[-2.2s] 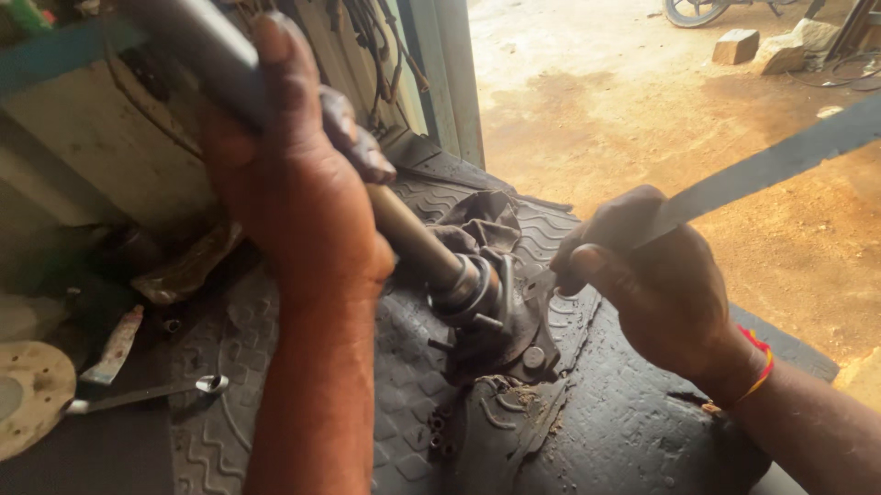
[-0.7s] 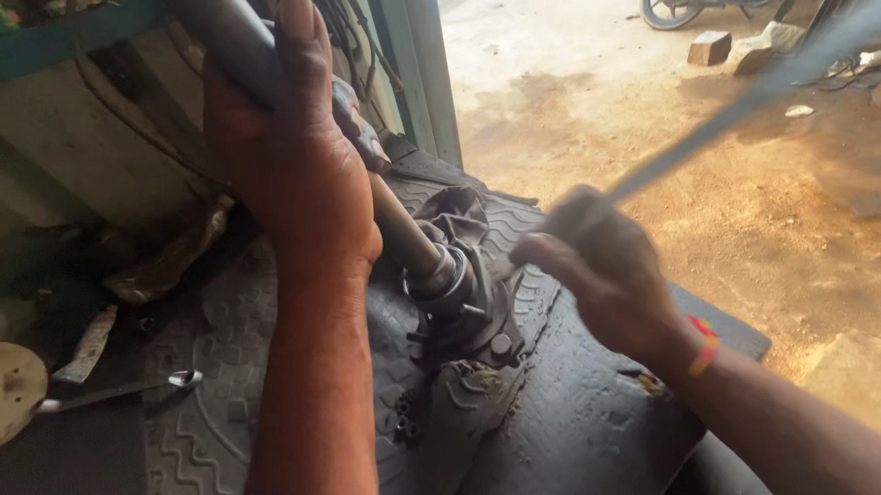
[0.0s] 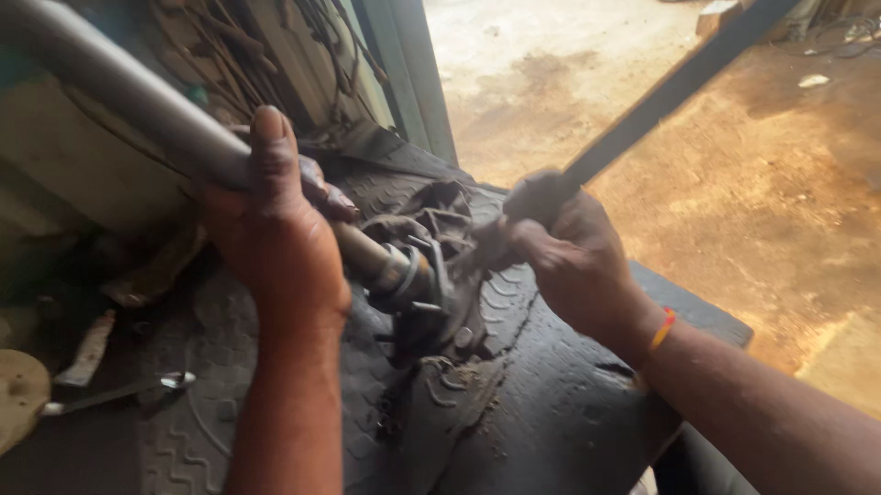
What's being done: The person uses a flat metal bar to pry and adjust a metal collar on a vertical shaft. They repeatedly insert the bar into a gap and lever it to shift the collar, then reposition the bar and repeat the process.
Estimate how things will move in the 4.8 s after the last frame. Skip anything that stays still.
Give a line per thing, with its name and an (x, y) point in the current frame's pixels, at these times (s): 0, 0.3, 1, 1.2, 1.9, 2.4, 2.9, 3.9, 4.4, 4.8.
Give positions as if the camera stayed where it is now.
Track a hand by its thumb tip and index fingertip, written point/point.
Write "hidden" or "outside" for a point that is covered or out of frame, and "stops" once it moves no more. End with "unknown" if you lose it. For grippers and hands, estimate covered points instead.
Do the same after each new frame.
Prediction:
steel axle shaft with bearing and hub flange: (351, 250) (344, 250) (292, 171) (292, 160) (294, 168) (305, 185) (318, 185) stops
long flat metal blade: (647, 113) (659, 112) (682, 164) (686, 155) (721, 143) (646, 183) (621, 202) (600, 204) (602, 210) (606, 201)
small green spray can: outside outside outside outside outside outside outside (216, 226) (213, 219) (193, 207)
left hand: (273, 116)/(279, 144) (294, 155)/(289, 177) (343, 152)/(326, 153) (349, 147)/(331, 153) (340, 158)/(328, 163) (339, 161)/(341, 175) (334, 238)/(355, 228) (215, 210)/(203, 217) (180, 164)/(182, 210) (128, 125)/(147, 166)
right hand: (513, 220)/(506, 217) (518, 224)/(504, 218) (529, 199)/(536, 184) (538, 193)/(545, 167) (523, 200)/(528, 178) (536, 203)/(543, 177) (550, 207)/(555, 181) (530, 212)/(536, 185) (520, 217)/(531, 188) (520, 214)/(525, 185)

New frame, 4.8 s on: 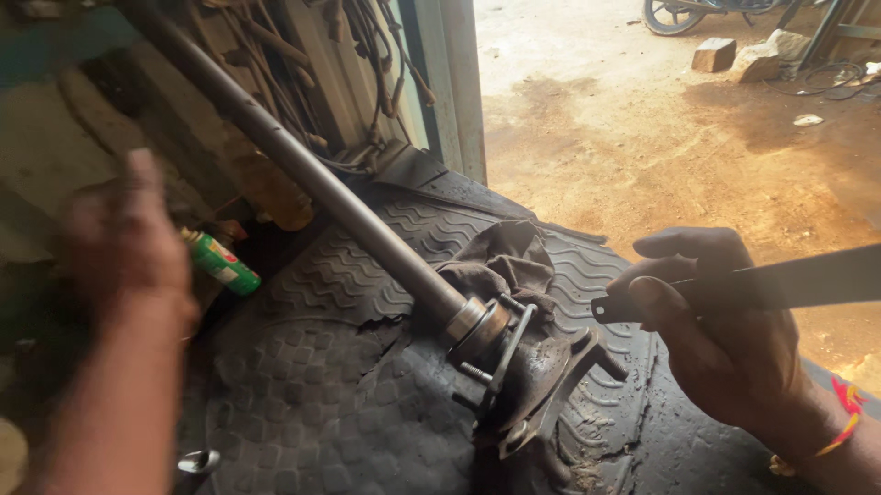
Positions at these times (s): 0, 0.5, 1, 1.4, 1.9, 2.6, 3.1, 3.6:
steel axle shaft with bearing and hub flange: (369, 231) (373, 238) (425, 253) (437, 245) (428, 246) (426, 247) (451, 255) (458, 254)
long flat metal blade: (785, 285) (834, 250) (810, 246) (822, 214) (862, 286) (846, 273) (880, 271) outside
left hand: (134, 151)/(151, 200) (281, 142)/(318, 152) (281, 67)/(326, 81) outside/(314, 7) outside/(312, 28) outside/(314, 34) outside/(331, 21) (321, 14)/(369, 29)
right hand: (647, 286)/(652, 249) (636, 284)/(640, 256) (638, 275)/(645, 239) (680, 244)/(671, 219) (754, 337)/(703, 323) (714, 316)/(691, 292) (771, 317)/(750, 284) (795, 297)/(757, 272)

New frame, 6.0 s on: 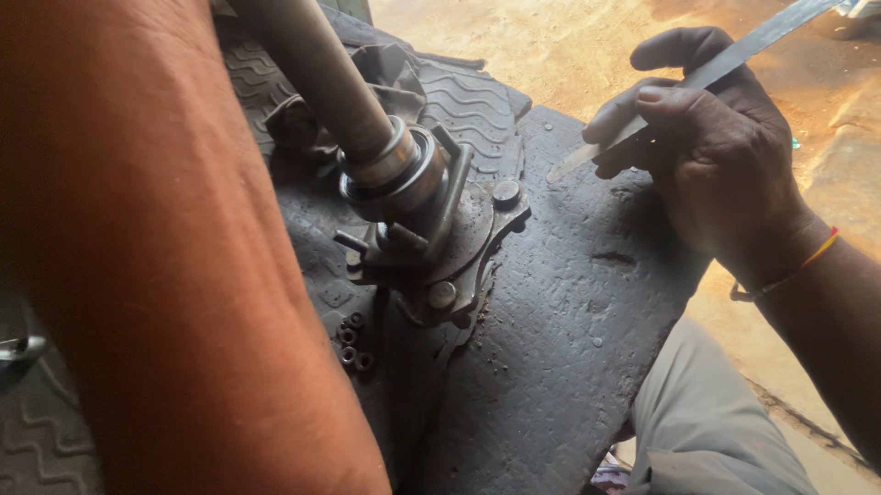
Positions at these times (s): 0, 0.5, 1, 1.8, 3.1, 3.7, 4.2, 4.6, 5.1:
steel axle shaft with bearing and hub flange: hidden hidden (308, 66) (302, 61) (247, 11) (239, 4) outside (257, 9) (252, 6)
long flat metal blade: (727, 62) (719, 50) (762, 57) (787, 49) outside outside outside (766, 9) (782, 30)
right hand: (661, 92)/(636, 64) (654, 83)/(628, 54) (670, 98)/(641, 68) (675, 102)/(645, 74) (573, 55)/(535, 70) (583, 95)/(549, 109) (586, 112)/(558, 119) (556, 146)/(538, 147) (553, 166)/(541, 153)

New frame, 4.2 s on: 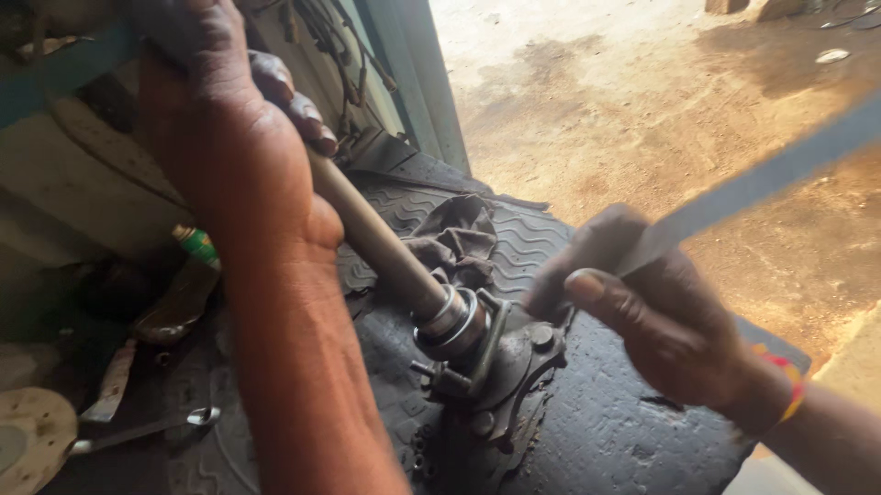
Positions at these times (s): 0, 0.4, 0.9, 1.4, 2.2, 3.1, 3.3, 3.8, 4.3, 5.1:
steel axle shaft with bearing and hub flange: (365, 227) (374, 231) (372, 233) (376, 236) (374, 246) (376, 249) (373, 248) (376, 239) stops
long flat metal blade: (716, 203) (718, 220) (725, 242) (727, 221) (724, 218) (703, 260) (700, 229) (691, 195) (718, 264) (760, 235)
left hand: outside/(233, 5) outside/(224, 8) outside/(228, 15) (221, 2)/(239, 29) (229, 6)/(245, 39) (237, 27)/(264, 66) (233, 30)/(247, 56) (230, 22)/(255, 57) (216, 42)/(249, 68) (252, 17)/(251, 44)
right hand: (587, 288)/(572, 286) (570, 307)/(561, 302) (565, 325)/(560, 310) (568, 315)/(559, 308) (572, 307)/(555, 315) (549, 311)/(546, 322) (552, 306)/(544, 316) (568, 298)/(549, 312) (557, 313)/(552, 316) (693, 274)/(666, 279)

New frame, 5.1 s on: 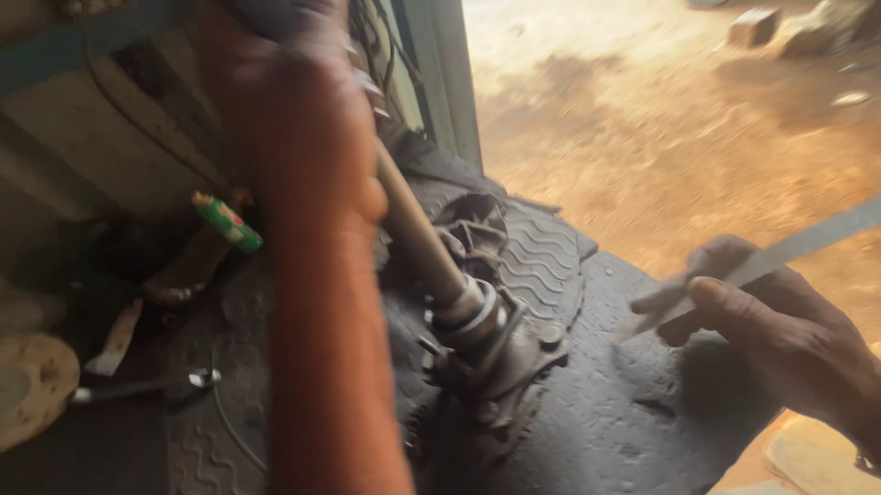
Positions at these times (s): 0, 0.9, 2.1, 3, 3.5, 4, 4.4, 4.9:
steel axle shaft with bearing and hub flange: (409, 224) (418, 115) (407, 239) (371, 196) (362, 226) (334, 172) (342, 200) (368, 217)
long flat metal blade: (771, 258) (785, 223) (761, 189) (775, 237) (765, 281) (727, 250) (718, 244) (683, 220)
left hand: outside/(312, 17) outside (278, 63)/(305, 103) (279, 32)/(283, 86) (280, 82)/(283, 114) (333, 205)/(288, 226) (494, 326)/(428, 351) (487, 314)/(419, 342)
right hand: (701, 289)/(673, 292) (681, 274)/(657, 275) (672, 250)/(656, 254) (676, 306)/(653, 295) (687, 331)/(669, 316) (666, 313)/(645, 298) (669, 294)/(648, 282) (650, 269)/(631, 267)

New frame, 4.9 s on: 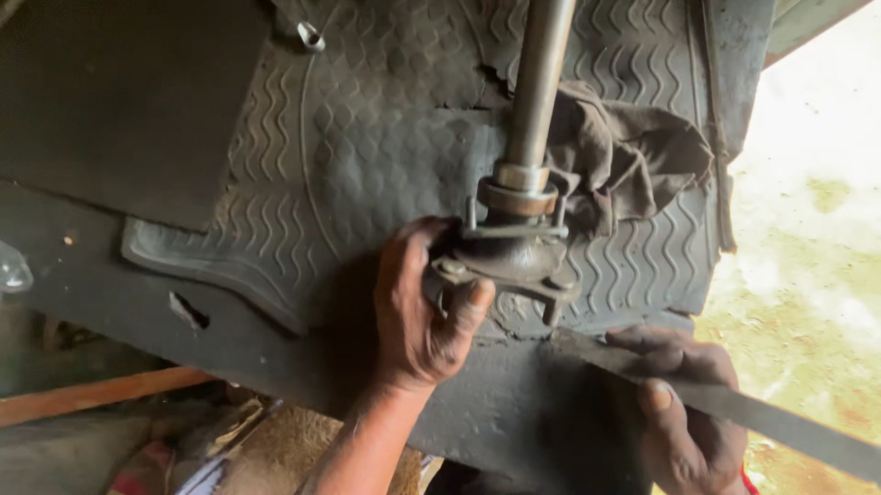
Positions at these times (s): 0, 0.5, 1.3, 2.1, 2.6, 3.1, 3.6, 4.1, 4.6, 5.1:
steel axle shaft with bearing and hub flange: (537, 89) (524, 110) (532, 68) (536, 43) (530, 44) (532, 55) (534, 51) (547, 49) stops
long flat metal blade: (743, 410) (768, 402) (773, 419) (777, 364) (795, 339) (838, 314) (825, 315) (762, 384) (751, 395) (753, 356)
left hand: (490, 288)/(455, 224) (491, 292)/(455, 235) (473, 314)/(444, 241) (482, 249)/(464, 217) (482, 259)/(452, 225) (405, 179)/(380, 144) (491, 270)/(472, 231) (503, 254)/(474, 226) (504, 253)/(474, 229) (500, 256)/(472, 236)
right hand: (661, 385)/(659, 364) (662, 376)/(655, 356) (664, 375)/(660, 366) (629, 319)/(626, 307) (636, 303)/(628, 293) (667, 298)/(650, 289) (690, 295)/(669, 285) (624, 330)/(617, 322) (611, 340)/(604, 330) (610, 316)/(609, 311)

